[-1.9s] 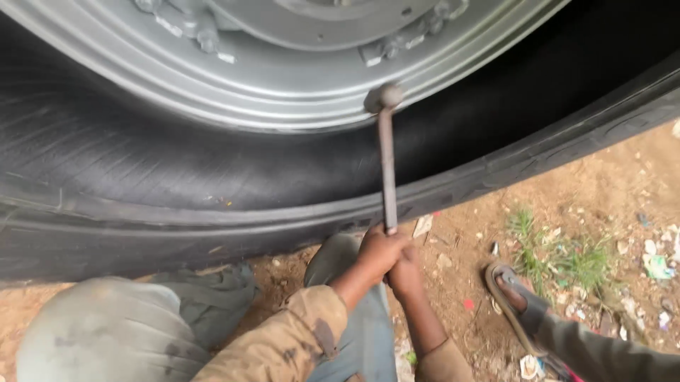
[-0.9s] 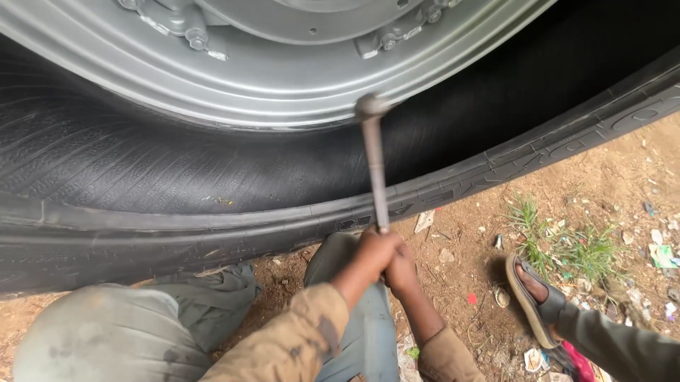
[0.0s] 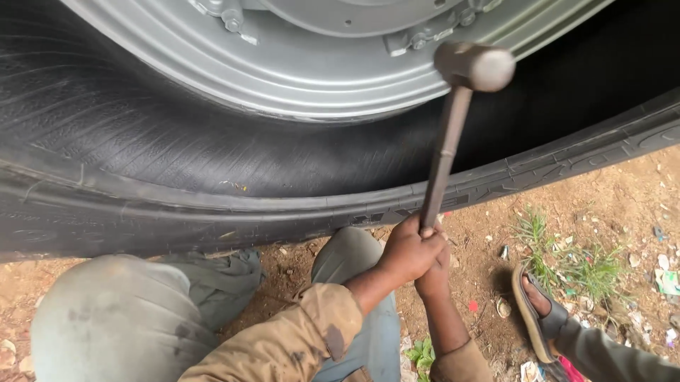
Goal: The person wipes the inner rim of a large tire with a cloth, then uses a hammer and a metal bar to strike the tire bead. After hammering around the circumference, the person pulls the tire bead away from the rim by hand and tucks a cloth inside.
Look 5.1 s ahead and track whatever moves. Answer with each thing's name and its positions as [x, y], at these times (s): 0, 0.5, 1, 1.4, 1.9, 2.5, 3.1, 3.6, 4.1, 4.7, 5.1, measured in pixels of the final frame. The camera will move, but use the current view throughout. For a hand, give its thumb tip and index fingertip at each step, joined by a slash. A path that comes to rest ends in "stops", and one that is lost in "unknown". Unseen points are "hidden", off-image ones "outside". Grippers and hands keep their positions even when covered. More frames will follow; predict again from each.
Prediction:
metal sledgehammer: [448, 138] [428, 144] [411, 147] [381, 164] [410, 152] [399, 154] [440, 133] [352, 162] [415, 147] [464, 152] [381, 156]
left hand: [439, 235]/[435, 231] [430, 237]/[426, 234] [425, 231]/[424, 230] [411, 233]/[409, 232] [417, 232]/[417, 229] [418, 229]/[416, 227] [415, 230]/[412, 228] [359, 238]/[355, 236] [381, 216]/[373, 233] [403, 226]/[394, 239] [371, 219]/[364, 240]
right hand: [419, 237]/[414, 230] [412, 239]/[408, 230] [407, 238]/[401, 236] [400, 243]/[393, 242] [403, 241]/[400, 233] [404, 234]/[399, 229] [383, 233]/[385, 215] [341, 243]/[328, 244] [348, 244]/[347, 234] [364, 242]/[357, 235] [353, 251]/[344, 243]

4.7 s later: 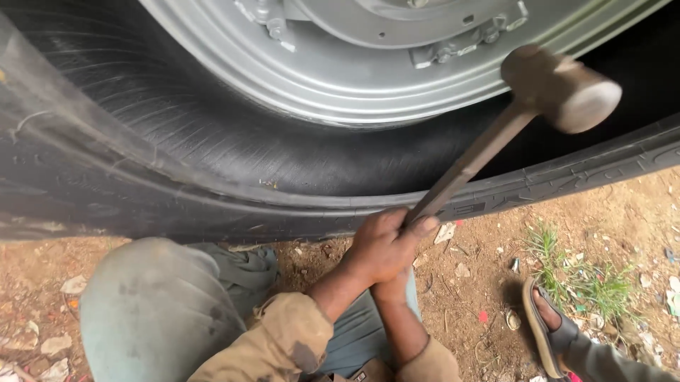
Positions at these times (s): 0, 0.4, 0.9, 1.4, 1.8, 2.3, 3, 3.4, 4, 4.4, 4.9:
metal sledgehammer: [480, 157] [400, 160] [374, 170] [353, 166] [403, 161] [421, 161] [431, 170] [413, 173] [417, 161] [390, 164] [361, 168]
left hand: [427, 218]/[416, 233] [392, 215]/[383, 237] [371, 210]/[365, 236] [359, 211]/[353, 234] [375, 217]/[367, 234] [390, 219]/[380, 227] [399, 220]/[388, 225] [396, 215]/[383, 232] [392, 213]/[375, 223] [377, 205]/[362, 222] [353, 226]/[344, 244]
right hand: [379, 243]/[373, 236] [370, 250]/[361, 242] [357, 245]/[350, 234] [352, 244]/[342, 232] [341, 245]/[337, 236] [353, 240]/[348, 229] [365, 241]/[355, 227] [364, 242]/[351, 231] [361, 232]/[349, 219] [354, 233]/[341, 224] [324, 253]/[319, 249]

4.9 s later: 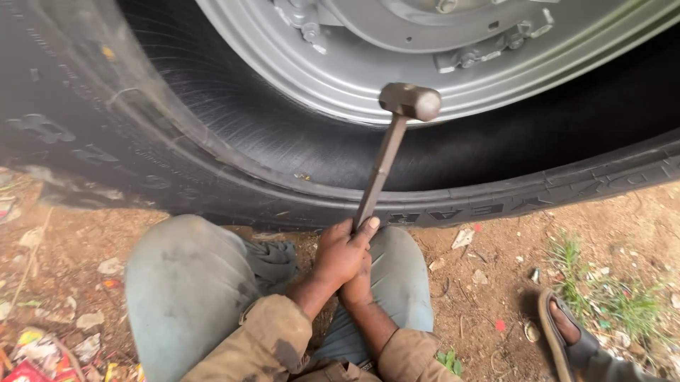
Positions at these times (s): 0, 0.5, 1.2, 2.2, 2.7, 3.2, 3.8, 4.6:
metal sledgehammer: [385, 164] [371, 184] [329, 231] [327, 241] [236, 206] [206, 179] stops
grey-green cloth: [272, 262] [272, 262] [272, 262] [272, 262] [272, 262] [243, 264] [310, 241] [368, 214]
large black tractor tire: [380, 187] [380, 187] [388, 159] [364, 131] [363, 137] [363, 143] [373, 126] [368, 129]
left hand: [375, 219]/[365, 237] [351, 222]/[329, 209] [172, 60]/[13, 43] [162, 56]/[81, 37] unknown
right hand: [344, 248]/[339, 244] [357, 276]/[363, 284] [345, 313]/[355, 318] [330, 286]/[339, 296] [264, 241]/[279, 238] [247, 241]/[258, 221] [348, 227]/[334, 224] [397, 199]/[386, 195]

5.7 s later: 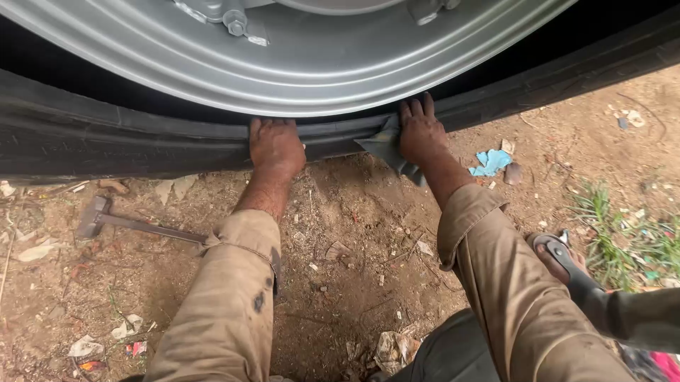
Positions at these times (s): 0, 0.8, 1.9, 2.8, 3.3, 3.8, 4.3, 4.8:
grey-green cloth: [391, 149] [411, 197] [434, 222] [411, 194] [436, 202] [423, 178] [320, 164] [234, 177]
large black tractor tire: [335, 133] [339, 175] [358, 208] [315, 176] [307, 168] [279, 154] [226, 151] [163, 169]
left hand: [290, 143]/[284, 121] [316, 194]/[301, 183] [331, 234]/[316, 223] [310, 192]/[305, 187] [309, 201]/[302, 192] [299, 196]/[284, 183] [297, 188]/[292, 169] [302, 184]/[296, 170]
right hand: [410, 135]/[405, 98] [422, 174]/[422, 155] [453, 204]/[452, 178] [427, 176]/[425, 149] [440, 184]/[431, 153] [419, 148]/[405, 141] [346, 172]/[339, 178] [256, 159]/[232, 155]

